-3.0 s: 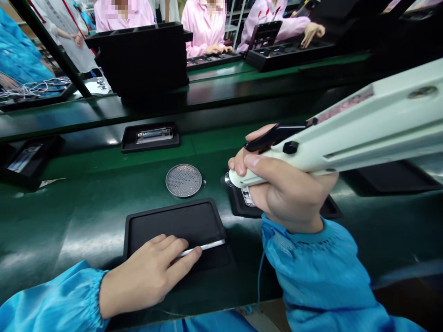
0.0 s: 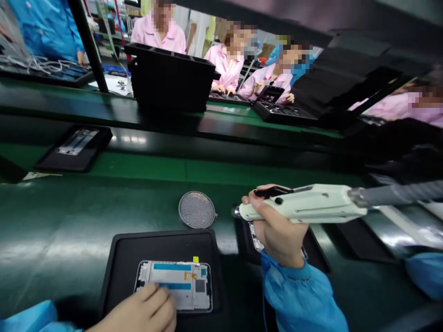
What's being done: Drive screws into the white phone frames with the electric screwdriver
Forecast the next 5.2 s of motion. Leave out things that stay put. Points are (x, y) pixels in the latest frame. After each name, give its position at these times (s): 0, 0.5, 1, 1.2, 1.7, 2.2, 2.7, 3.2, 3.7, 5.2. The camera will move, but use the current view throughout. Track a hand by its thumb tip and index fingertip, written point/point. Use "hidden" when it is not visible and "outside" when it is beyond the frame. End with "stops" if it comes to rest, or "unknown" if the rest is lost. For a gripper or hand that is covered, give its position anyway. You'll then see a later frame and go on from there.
white electric screwdriver: (305, 205) (232, 192) (231, 192) (229, 193) (230, 194) (240, 242) (238, 244) (229, 254) (229, 256) (423, 223)
white phone frame: (174, 286) (187, 300) (188, 282) (189, 285) (193, 282) (195, 281) (194, 282) (197, 283) (196, 283) (221, 311)
black tray: (163, 279) (180, 287) stops
left hand: (178, 320)/(177, 297) (186, 305)/(190, 289) (183, 299)/(187, 273) (187, 314)/(191, 275) (192, 313)/(193, 274) (189, 313)/(193, 277) (189, 313)/(194, 277) (190, 315)/(195, 279) (191, 313)/(195, 278) outside/(214, 308)
right hand: (250, 195)/(260, 190) (203, 193)/(210, 188) (202, 194)/(209, 189) (201, 195)/(207, 190) (205, 195)/(209, 188) (211, 244)/(210, 228) (209, 247)/(206, 232) (206, 252)/(203, 238) (205, 255)/(202, 245) (339, 204)/(366, 202)

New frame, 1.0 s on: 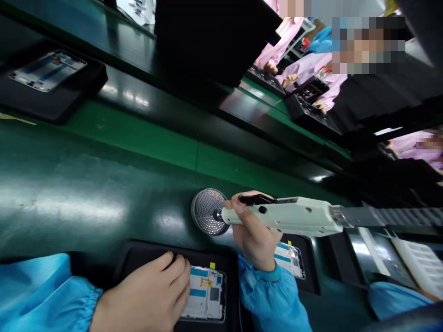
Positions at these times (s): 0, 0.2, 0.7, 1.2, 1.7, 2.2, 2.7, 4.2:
white electric screwdriver: (287, 216) (283, 216) (288, 220) (331, 325) (312, 313) (297, 325) (294, 326) outside
white phone frame: (190, 292) (190, 294) (195, 290) (197, 289) (196, 290) (198, 291) (197, 292) outside
left hand: (183, 309)/(190, 279) (185, 325)/(193, 282) (191, 325)/(195, 281) (187, 324)/(195, 285) (186, 323)/(196, 285) (187, 325)/(197, 287) (190, 326)/(197, 286) outside
right hand: (237, 203)/(245, 197) (234, 203)/(242, 197) (242, 206)/(250, 199) (252, 285)/(258, 266) (242, 280)/(244, 263) (236, 286)/(242, 275) (234, 289)/(238, 282) outside

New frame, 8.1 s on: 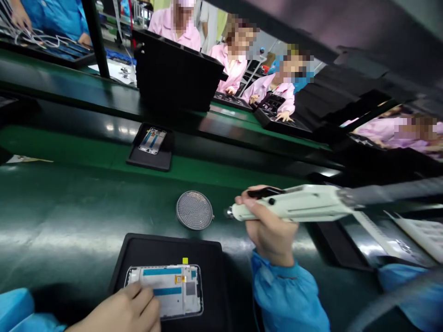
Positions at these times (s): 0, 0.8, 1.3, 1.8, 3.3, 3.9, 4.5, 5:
white electric screwdriver: (294, 204) (220, 196) (227, 196) (224, 241) (209, 256) (325, 232) (415, 249) (386, 236)
white phone frame: (165, 290) (170, 291) (173, 280) (176, 280) (180, 283) (173, 268) (192, 288) (219, 320)
left hand: (152, 321)/(147, 321) (165, 308)/(173, 284) (172, 309)/(176, 271) (173, 305)/(174, 270) (176, 304)/(173, 275) (168, 294)/(173, 267) (162, 277)/(178, 259) (157, 308)/(181, 298)
right hand: (245, 197)/(253, 192) (191, 199)/(196, 191) (197, 196)/(202, 189) (193, 244)/(193, 228) (179, 251)/(176, 243) (284, 213)/(298, 208) (322, 216)/(348, 220) (313, 211)/(333, 214)

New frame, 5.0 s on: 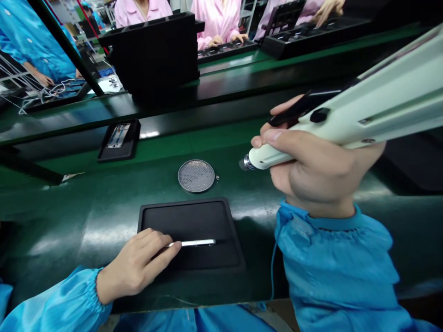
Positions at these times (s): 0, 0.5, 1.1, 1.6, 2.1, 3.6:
white electric screwdriver: (353, 115) (335, 120) (317, 121) (313, 123) (315, 122) (323, 116)
white phone frame: (186, 243) (186, 247) (188, 245) (189, 252) (189, 250) (187, 249)
left hand: (162, 251)/(181, 244) (165, 257)/(182, 247) (166, 258)/(181, 247) (173, 259)/(189, 249) (171, 255)/(193, 246) (167, 260)/(185, 249)
right hand: (270, 128)/(288, 120) (263, 134)/(278, 118) (252, 132)/(271, 122) (253, 136)/(267, 123) (253, 137)/(268, 125) (251, 138)/(262, 124)

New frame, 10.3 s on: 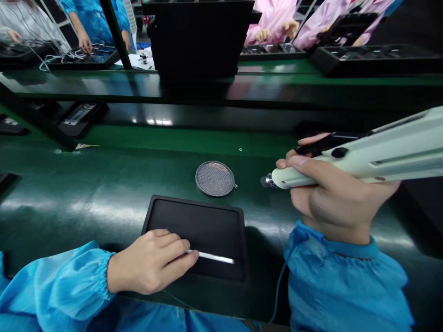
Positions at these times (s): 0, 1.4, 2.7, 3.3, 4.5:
white electric screwdriver: (367, 157) (255, 161) stops
white phone frame: (203, 255) (193, 258) stops
left hand: (184, 257)/(197, 252) (176, 262)/(188, 258) (178, 264)/(192, 259) (182, 262)/(193, 258) (183, 260)/(193, 257)
right hand: (289, 154)/(317, 152) (207, 267)/(201, 258) (200, 263)/(196, 265) stops

